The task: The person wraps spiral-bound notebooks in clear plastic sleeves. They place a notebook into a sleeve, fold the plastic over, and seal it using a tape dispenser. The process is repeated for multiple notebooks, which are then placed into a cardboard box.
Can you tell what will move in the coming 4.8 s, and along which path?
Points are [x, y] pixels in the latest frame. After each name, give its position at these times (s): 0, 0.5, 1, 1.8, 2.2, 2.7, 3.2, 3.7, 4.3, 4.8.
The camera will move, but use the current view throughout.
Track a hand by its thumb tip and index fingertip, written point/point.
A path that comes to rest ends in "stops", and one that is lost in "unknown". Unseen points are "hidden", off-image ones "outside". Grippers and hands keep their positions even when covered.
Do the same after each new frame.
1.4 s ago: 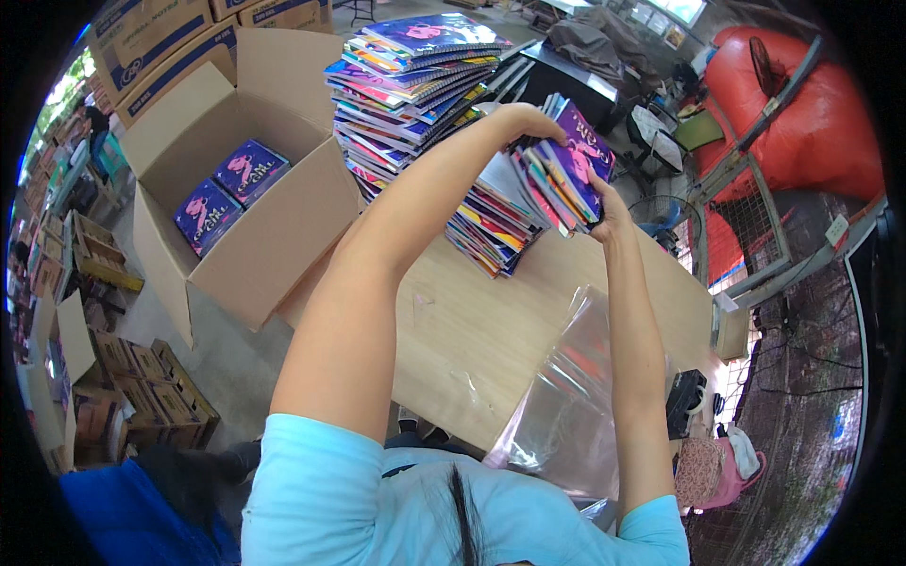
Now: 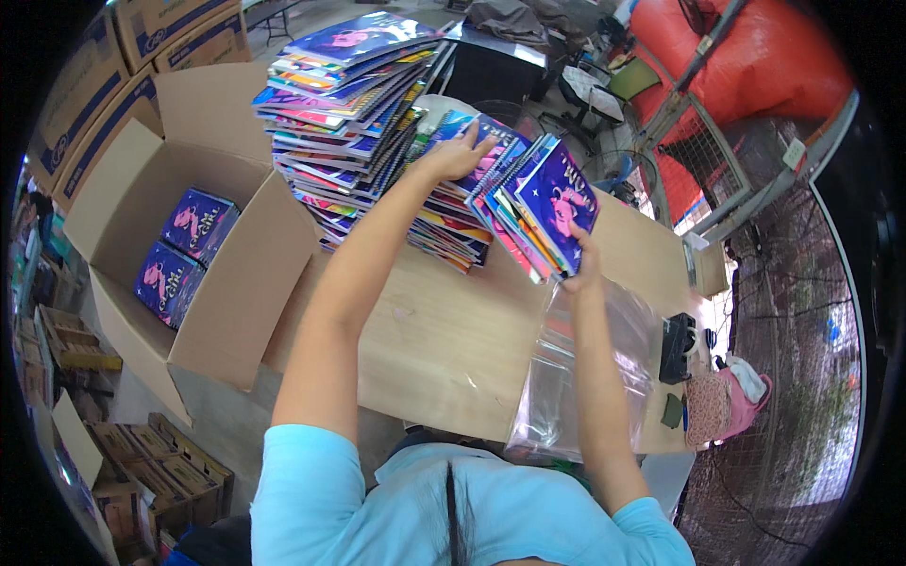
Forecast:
bundle of spiral notebooks: [538, 207] [619, 407] [635, 382] [612, 384] [604, 381] [597, 374] [609, 368] stops
left hand: [491, 143]/[470, 122] [612, 437]/[664, 423] [623, 404]/[604, 339] [606, 397]/[595, 347] [584, 390]/[576, 386] [572, 386]/[577, 388] [557, 452]/[562, 439] [570, 432]/[573, 424] [574, 443]/[578, 437] [567, 454]/[570, 450]
right hand: [571, 225]/[554, 216] [666, 395]/[630, 378] [659, 410]/[660, 359] [622, 392]/[623, 380] [611, 350]/[617, 349] [596, 346]/[605, 343] [625, 363]/[633, 354] [590, 446]/[596, 434] [643, 381]/[627, 386] [643, 372]/[621, 383]

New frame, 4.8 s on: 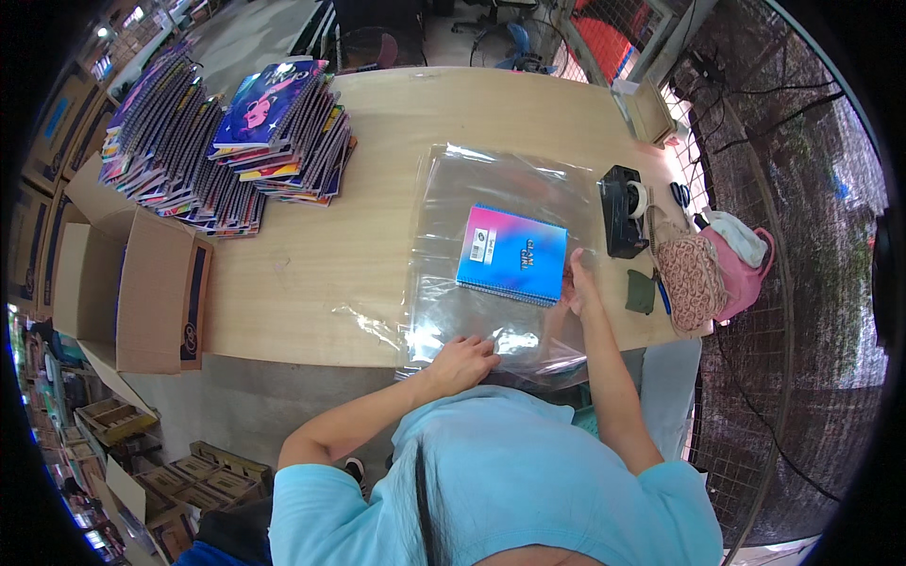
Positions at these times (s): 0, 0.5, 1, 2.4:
left hand: [486, 370]/[490, 363] [492, 348]/[500, 338] [433, 208]/[455, 174] [485, 385]/[492, 373]
right hand: [579, 248]/[557, 267] [517, 333]/[532, 299] [594, 270]/[597, 267] [558, 261]/[565, 251]

